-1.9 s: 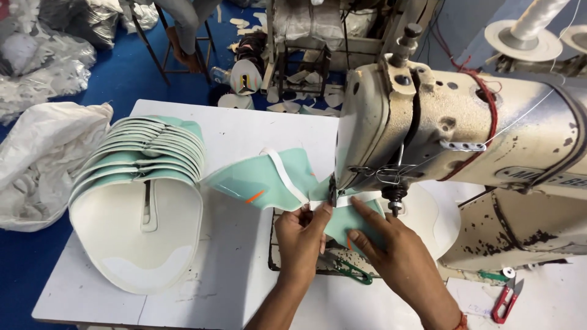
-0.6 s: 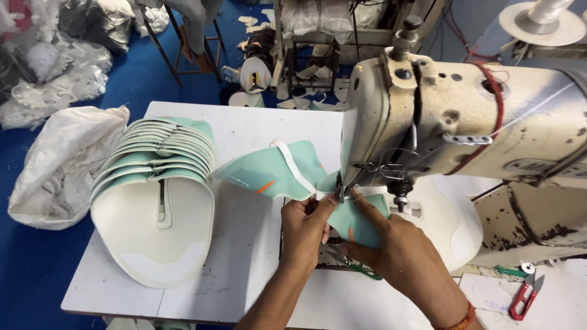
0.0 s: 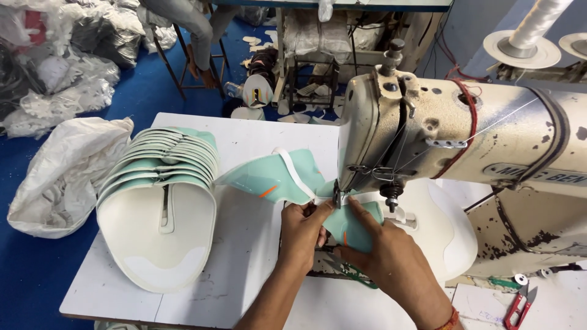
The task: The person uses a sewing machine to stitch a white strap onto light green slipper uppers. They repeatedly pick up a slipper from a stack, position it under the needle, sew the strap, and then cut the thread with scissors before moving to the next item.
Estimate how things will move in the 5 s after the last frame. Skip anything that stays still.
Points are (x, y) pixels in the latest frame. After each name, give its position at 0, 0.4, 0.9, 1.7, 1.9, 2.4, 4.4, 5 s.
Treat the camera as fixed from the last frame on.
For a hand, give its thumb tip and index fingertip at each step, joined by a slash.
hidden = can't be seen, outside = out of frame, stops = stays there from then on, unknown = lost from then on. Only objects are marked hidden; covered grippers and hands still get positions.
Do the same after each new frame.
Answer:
light green slipper upper: (275, 178) (275, 178) (258, 204) (256, 257) (212, 140) (242, 103) hidden hidden
light green slipper upper: (353, 222) (355, 221) (349, 203) (349, 203) (349, 203) (311, 188) (305, 175) (312, 178)
green thread snips: (358, 276) (358, 276) (347, 272) (339, 258) (346, 261) (343, 286) stops
left hand: (332, 201)/(333, 206) (333, 211)/(334, 219) (316, 234)/(310, 214) (295, 247)/(293, 244) (179, 149)/(166, 146) (329, 211)/(332, 225) (315, 196)/(321, 210) (269, 214)/(261, 206)
right hand: (337, 255)/(350, 194) (350, 253)/(355, 201) (355, 286)/(356, 266) (337, 255)/(338, 270) (340, 264)/(346, 266) (340, 238)/(337, 214) (519, 250)/(537, 249) (393, 295)/(403, 281)

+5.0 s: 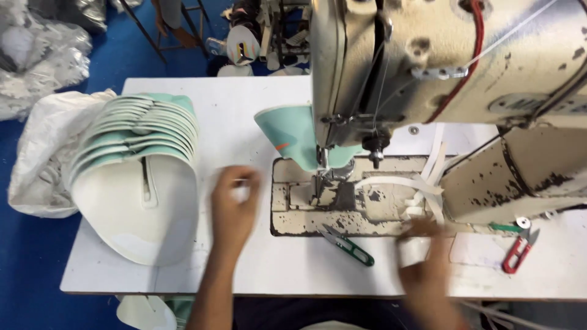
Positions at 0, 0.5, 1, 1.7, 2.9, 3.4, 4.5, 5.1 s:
light green slipper upper: (136, 206) (137, 205) (329, 257) (347, 293) (327, 299) (338, 300) (335, 290) (323, 185)
green thread snips: (349, 247) (346, 235) (350, 231) (355, 225) (355, 225) (355, 225) (355, 225) hidden
white strap: hidden hidden hidden hidden (352, 303) (360, 297) (352, 288) (335, 216)
left hand: (260, 181)/(251, 173) (205, 240)/(167, 199) (322, 315)/(308, 295) (313, 264)/(317, 241) (344, 250)/(345, 247) (348, 261)/(349, 255) (343, 253)/(342, 249) (325, 167)/(323, 167)
right hand: (399, 252)/(409, 238) (338, 264)/(343, 252) (389, 283)/(375, 236) (362, 185)/(356, 173) (356, 280)/(361, 270) (365, 268)/(371, 260) (365, 256)/(371, 243) (335, 166)/(341, 155)

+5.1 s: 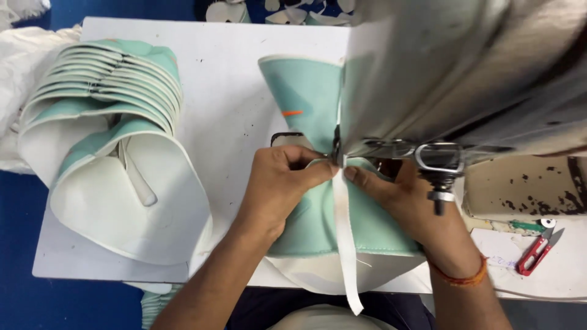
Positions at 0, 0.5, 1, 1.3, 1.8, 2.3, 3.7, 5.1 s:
light green slipper upper: (341, 225) (352, 240) (357, 247) (363, 246) (363, 237) (375, 233) (402, 230) (372, 220)
white strap: (345, 234) (343, 253) (333, 261) (334, 251) (337, 258) (342, 273) (364, 274) (394, 212)
left hand: (335, 168)/(332, 165) (334, 182)/(332, 174) (337, 182)/(332, 171) (331, 179)/(327, 162) (310, 220)/(344, 180) (329, 216)/(337, 194) (330, 229)/(347, 195) (325, 161)/(333, 158)
right hand: (350, 172)/(357, 154) (414, 180)/(448, 153) outside (371, 301)/(347, 241) (370, 213)/(348, 191) (365, 215)/(343, 203) (372, 192)/(337, 187) (491, 194)/(519, 162)

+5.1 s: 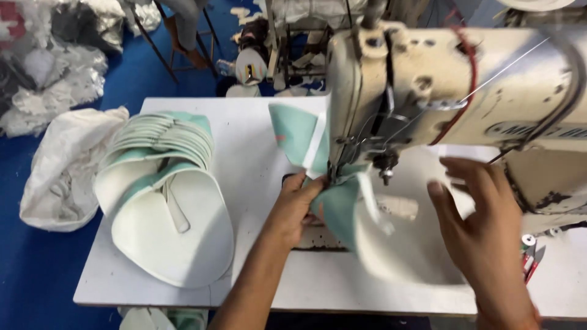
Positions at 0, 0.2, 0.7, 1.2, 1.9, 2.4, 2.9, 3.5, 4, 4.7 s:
light green slipper upper: (301, 136) (301, 136) (301, 136) (301, 136) (301, 136) (301, 136) (301, 136) (241, 220) (249, 215) (240, 84)
light green slipper upper: (358, 211) (360, 192) (352, 205) (345, 203) (350, 195) (350, 194) (336, 180) (336, 180) (336, 180) (315, 171)
green thread snips: hidden (359, 244) (359, 244) (359, 244) (359, 244) (359, 244) (359, 244) (358, 244) (331, 240) (346, 246)
white strap: (371, 202) (351, 165) (358, 175) (352, 181) (360, 174) (357, 171) (318, 190) (318, 190) (318, 190) (331, 197)
left hand: (324, 176)/(330, 176) (327, 182)/(324, 194) (329, 185)/(330, 184) (334, 190)/(336, 185) (329, 178)/(334, 180) (330, 176)/(332, 179) (338, 225)/(337, 203) (309, 217)/(303, 216) (270, 224)/(269, 210) (333, 193)/(334, 206)
right hand: (431, 183)/(445, 162) (381, 216)/(397, 176) (346, 226)/(361, 177) (337, 238)/(352, 181) (333, 226)/(348, 172) (337, 226)/(345, 170) (385, 191)/(409, 170) (353, 250)/(354, 239) (330, 241)/(333, 252) (347, 217)/(345, 193)

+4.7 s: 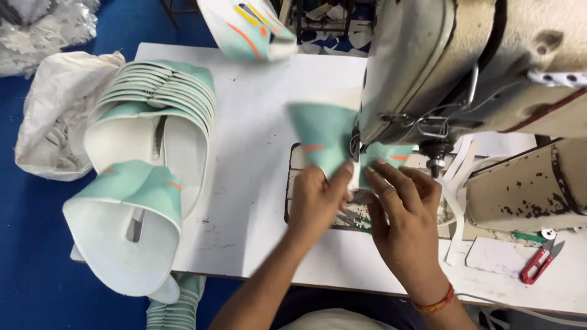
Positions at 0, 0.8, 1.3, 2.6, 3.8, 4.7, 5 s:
light green slipper upper: (338, 142) (337, 136) (333, 119) (336, 124) stops
light green slipper upper: (124, 227) (124, 227) (124, 227) (137, 239) outside (375, 289) (374, 294)
green thread snips: (360, 224) (372, 229) stops
white strap: (354, 174) (359, 171) hidden (359, 108) stops
white strap: hidden hidden hidden hidden hidden (500, 217) outside
left hand: (352, 168)/(352, 182) (346, 162)/(354, 175) (344, 141)/(346, 165) (164, 210)/(156, 205) (367, 314)/(365, 290) (349, 252)/(346, 240) (359, 256)/(357, 247)
right hand: (368, 197)/(370, 170) (410, 219)/(367, 168) (452, 182)/(448, 179) (419, 228)/(426, 217) (388, 312)/(375, 272) (502, 217)/(516, 219) outside

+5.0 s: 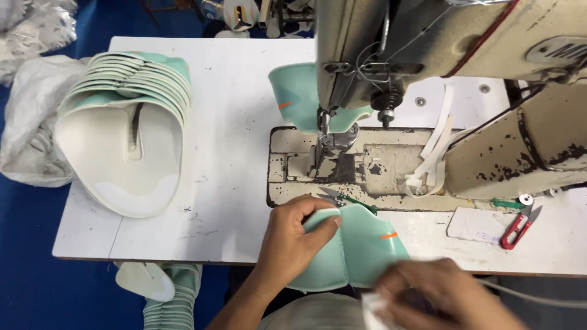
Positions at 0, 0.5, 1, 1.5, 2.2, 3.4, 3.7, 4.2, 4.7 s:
light green slipper upper: (349, 249) (346, 275) (349, 287) (342, 260) (337, 169) (338, 180) (343, 180) (339, 176) (339, 158)
white strap: (372, 310) (357, 275) (354, 280) (351, 260) (334, 185) (325, 182) (319, 182) (314, 192) (331, 184)
left hand: (336, 219)/(335, 212) (347, 244)/(351, 229) (349, 245)/(351, 241) (346, 224)/(348, 218) (330, 140)/(329, 138) (313, 150)/(302, 114) (303, 174)/(314, 142) (313, 169)/(314, 143) (329, 178)/(326, 157)
right hand: (390, 308)/(393, 297) (362, 249)/(370, 238) (364, 251)/(369, 239) (365, 228)/(369, 216) (343, 138)/(354, 139) (365, 243)/(348, 214) (344, 166)/(329, 155) (345, 179)/(328, 168) (349, 177)/(332, 167)

